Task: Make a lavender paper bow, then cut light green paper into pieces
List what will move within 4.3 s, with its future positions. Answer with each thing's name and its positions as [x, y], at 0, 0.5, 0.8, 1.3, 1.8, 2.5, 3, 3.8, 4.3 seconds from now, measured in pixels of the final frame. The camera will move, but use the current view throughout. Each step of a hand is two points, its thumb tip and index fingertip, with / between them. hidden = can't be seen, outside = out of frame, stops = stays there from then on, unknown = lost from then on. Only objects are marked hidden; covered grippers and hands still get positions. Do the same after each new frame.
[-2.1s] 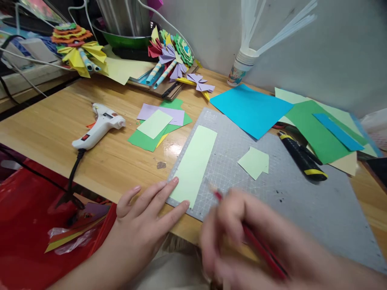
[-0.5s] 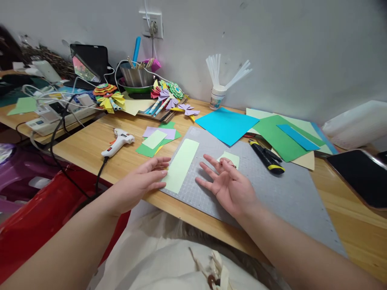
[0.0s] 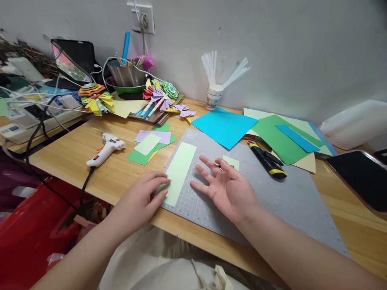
red and black pencil: [224, 166] [206, 158] [191, 166] [199, 176] [260, 190] [270, 185] [273, 182] [332, 215] [239, 206]
long light green paper strip: [180, 172] [174, 170] [171, 171] [179, 204] [246, 230] [237, 201] [235, 198] [259, 195] [212, 178]
left hand: [167, 191]/[172, 185] [161, 191]/[168, 190] [160, 192]/[167, 190] [165, 172]/[165, 153] unknown
right hand: [221, 159]/[217, 164] [198, 153]/[201, 158] [176, 167]/[189, 167] [182, 186]/[196, 179] [248, 215]/[259, 193] [277, 184]/[268, 183] [278, 185]/[270, 185] [285, 208]/[313, 220] [236, 212]/[242, 217]

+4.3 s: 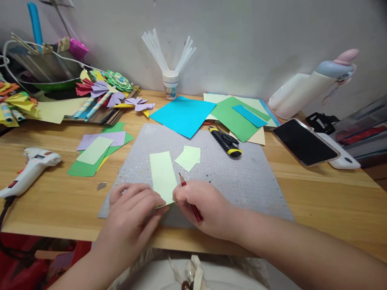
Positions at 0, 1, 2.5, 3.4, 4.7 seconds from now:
red and black pencil: [191, 200] [189, 203] [190, 219] [192, 212] [192, 212]
long light green paper strip: [164, 177] [150, 179] stops
left hand: [161, 209]/[164, 213] [158, 187]/[159, 174] [162, 184]/[165, 178] [159, 182]/[162, 176] [160, 183]/[163, 186]
right hand: [190, 207]/[191, 211] [193, 209]/[179, 212] [189, 217]/[179, 215] [190, 214]/[182, 214] [191, 213]/[181, 215]

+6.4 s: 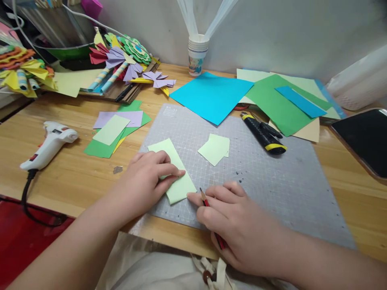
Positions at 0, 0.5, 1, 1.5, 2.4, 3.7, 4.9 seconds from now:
red and black pencil: [212, 219] [196, 230] [219, 203] [215, 201] [214, 202] [255, 193] [344, 251]
long light green paper strip: [172, 169] [171, 173] [170, 173] [170, 173] [169, 177] [200, 192] [245, 276]
left hand: [180, 176]/[180, 179] [165, 171]/[183, 175] [160, 174]/[182, 174] [180, 212]/[194, 199] [154, 228]/[167, 220] [203, 196]/[198, 177] [195, 231]/[197, 249]
right hand: [213, 225]/[202, 225] [201, 240]/[191, 240] [220, 213]/[202, 208] [222, 212]/[212, 213] [222, 213]/[212, 216] [224, 197]/[243, 201] unknown

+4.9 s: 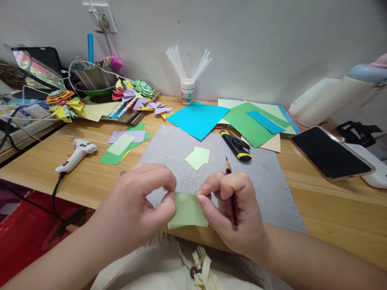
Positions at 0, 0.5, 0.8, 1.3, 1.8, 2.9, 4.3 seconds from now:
red and black pencil: [232, 193] [238, 189] [226, 189] [206, 174] [211, 173] [210, 177] [220, 182]
long light green paper strip: [188, 209] [188, 194] [180, 224] [179, 185] [185, 186] [183, 188] [197, 203]
left hand: [167, 192]/[167, 200] [191, 205]/[186, 203] [184, 216]/[174, 221] [155, 178]/[155, 175] [156, 180]/[167, 174] [156, 181]/[166, 175] [156, 185]/[157, 174]
right hand: [206, 199]/[225, 203] [212, 191]/[229, 192] [204, 195]/[212, 186] [199, 178]/[200, 177] [207, 177]/[205, 177] [206, 181]/[207, 181] [230, 189]/[221, 189]

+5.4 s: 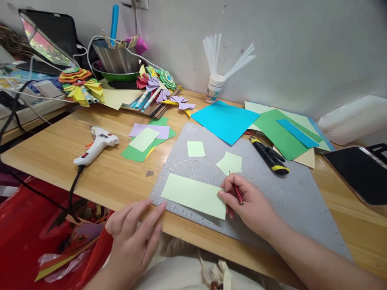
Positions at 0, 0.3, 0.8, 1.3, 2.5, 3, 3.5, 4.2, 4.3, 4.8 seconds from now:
red and black pencil: [236, 189] [229, 189] [229, 192] [229, 194] [227, 196] [228, 195] [233, 195] [194, 216] stops
long light green paper strip: [194, 195] [191, 196] [190, 199] [189, 200] [190, 200] [190, 200] [185, 196] [183, 192] stops
left hand: [151, 222]/[163, 207] [146, 221]/[152, 203] [147, 224]/[155, 204] [148, 221]/[156, 200] [155, 211]/[160, 208] [155, 210]/[160, 207] [158, 210]/[161, 207] stops
right hand: [218, 192]/[228, 194] [210, 189]/[222, 192] [210, 192]/[225, 199] [211, 195]/[224, 202] [213, 196]/[220, 204] [214, 199]/[220, 204] [220, 197]/[214, 193] [185, 214]/[187, 218] stops

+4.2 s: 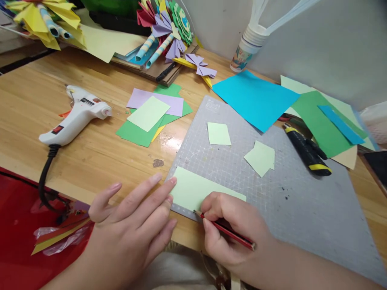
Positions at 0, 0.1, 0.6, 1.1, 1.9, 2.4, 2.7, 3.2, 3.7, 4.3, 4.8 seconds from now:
red and black pencil: [225, 230] [226, 230] [226, 232] [224, 230] [201, 167] [201, 172] [200, 173] [199, 172] [235, 156] [222, 183] outside
long light green paper strip: [206, 193] [206, 193] [207, 194] [207, 193] [206, 198] [205, 201] [205, 201] [205, 200] [207, 201] [210, 212] [297, 213]
left hand: [171, 213]/[170, 210] [171, 213]/[171, 210] [173, 212]/[171, 210] [172, 212]/[172, 209] [172, 214]/[173, 209] [172, 216]/[173, 207] [171, 216]/[173, 207] [172, 215]/[172, 209] [169, 216]/[176, 207] [181, 227]/[189, 216] [270, 247]/[280, 257]
right hand: [209, 224]/[215, 233] [208, 224]/[214, 233] [209, 226]/[215, 235] [209, 225]/[216, 235] [188, 169]/[193, 171] [190, 173]/[197, 178] [190, 174]/[196, 181] [188, 173]/[196, 179] [216, 159]/[215, 165] [203, 195]/[212, 189] [357, 192]/[351, 187]

